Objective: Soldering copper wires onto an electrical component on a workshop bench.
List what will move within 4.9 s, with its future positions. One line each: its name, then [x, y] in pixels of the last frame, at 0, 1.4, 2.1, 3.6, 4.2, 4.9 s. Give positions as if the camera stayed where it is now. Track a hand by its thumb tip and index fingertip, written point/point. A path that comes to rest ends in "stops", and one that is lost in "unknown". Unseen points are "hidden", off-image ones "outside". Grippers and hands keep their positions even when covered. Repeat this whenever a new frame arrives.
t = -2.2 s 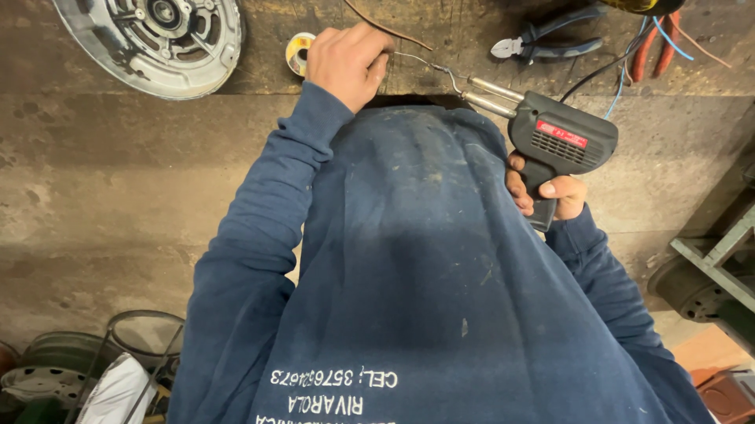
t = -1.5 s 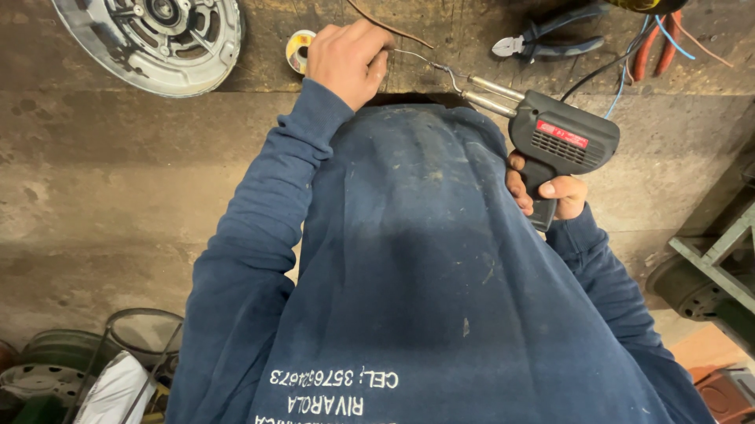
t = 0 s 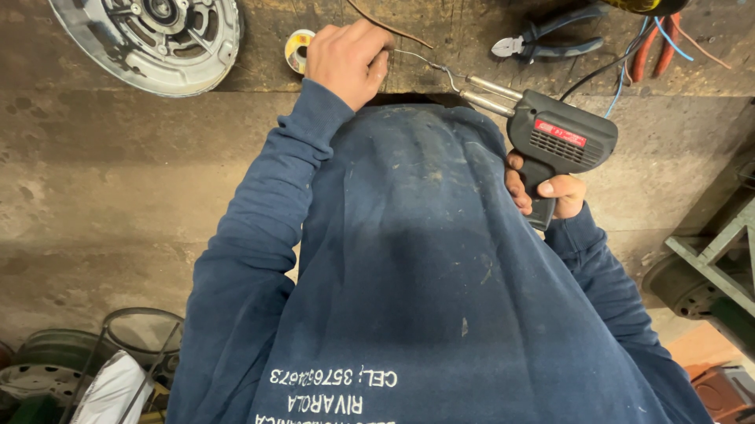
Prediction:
black soldering gun with red label: [558, 135] [516, 177] stops
left hand: [386, 52]/[384, 46] [404, 61]/[394, 53] [402, 62]/[395, 55] [402, 58]/[396, 50] stops
right hand: [550, 189]/[517, 166] [494, 192]/[484, 165] [499, 191]/[493, 162] [501, 187]/[497, 156] [510, 178]/[502, 149] [512, 179]/[504, 150]

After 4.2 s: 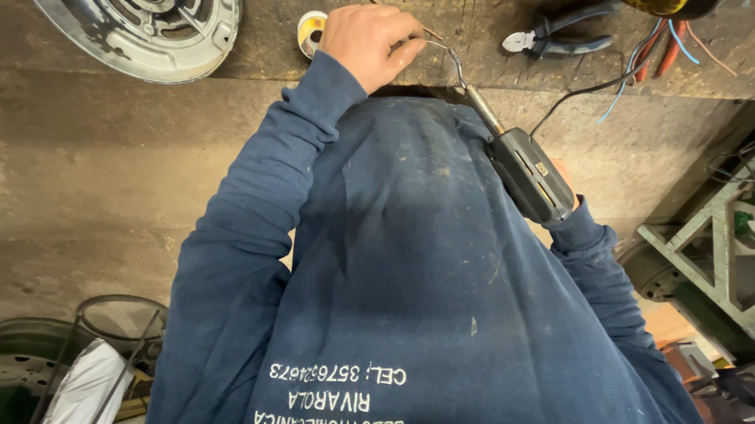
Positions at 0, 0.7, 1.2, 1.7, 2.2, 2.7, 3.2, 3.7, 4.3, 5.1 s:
black soldering gun with red label: [527, 172] [529, 171] [528, 170] [530, 170] [531, 169] [528, 169] [531, 169] [585, 139] [568, 128] [567, 127]
thin silver solder wire: [432, 42] [434, 41] [433, 41] [434, 40] [435, 38] [435, 37] [435, 37] [421, 25] [433, 27] [438, 30]
left hand: [423, 43]/[413, 35] [423, 41]/[415, 35] [423, 42]/[414, 33] [424, 41]/[415, 34] [425, 40]/[416, 33] [425, 38]/[416, 31] [425, 36]/[418, 29] [426, 28]/[421, 25] stops
right hand: [517, 175]/[511, 145] [519, 176]/[512, 146] [513, 181]/[508, 148] [512, 181]/[508, 149] [515, 179]/[508, 146] [519, 170]/[511, 141] [519, 183]/[513, 146] [515, 185]/[510, 148] [540, 205]/[533, 169] [549, 220]/[539, 184]

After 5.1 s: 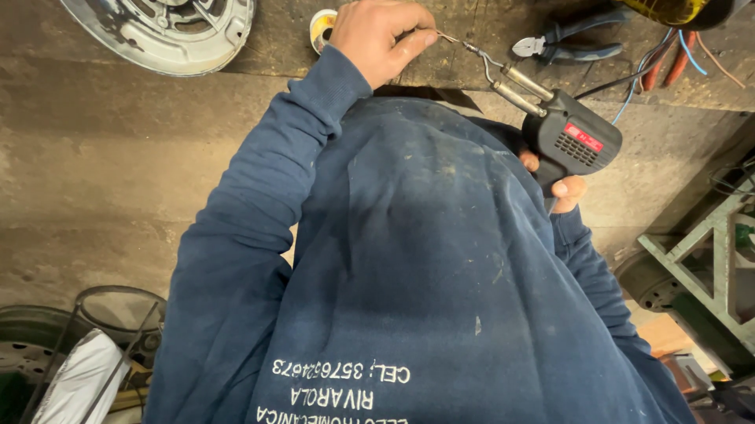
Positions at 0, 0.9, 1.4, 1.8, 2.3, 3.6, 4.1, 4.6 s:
black soldering gun with red label: [569, 137] [568, 137] [569, 135] [568, 136] [565, 137] [589, 171] [563, 159] [554, 164]
thin silver solder wire: [444, 35] [445, 34] [445, 33] [444, 35] [446, 37] [430, 29] [430, 27] hidden
right hand: [547, 229]/[539, 192] [555, 229]/[543, 192] [556, 231]/[543, 194] [556, 235]/[542, 198] [557, 235]/[541, 198] [564, 216]/[545, 173] [543, 204]/[523, 178] [526, 215]/[523, 164]

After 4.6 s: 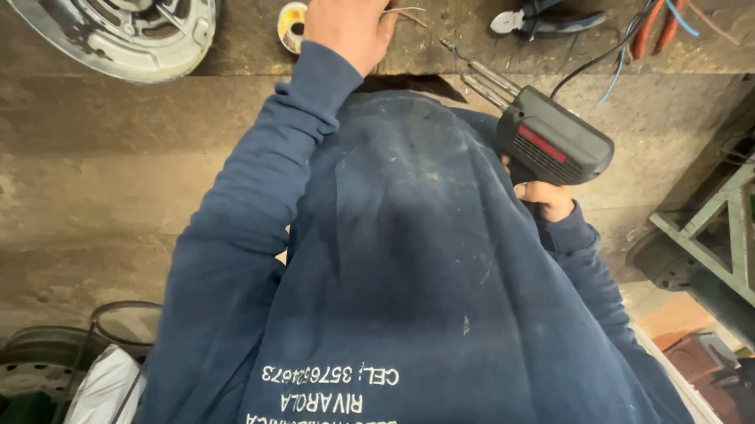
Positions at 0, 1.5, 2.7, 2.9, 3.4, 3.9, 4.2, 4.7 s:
black soldering gun with red label: [550, 139] [531, 137] [482, 164] [479, 160] [478, 157] stops
right hand: [526, 195]/[518, 143] [500, 184]/[492, 154] [440, 195]/[443, 159] [440, 192]/[443, 155] [438, 188]/[440, 152] stops

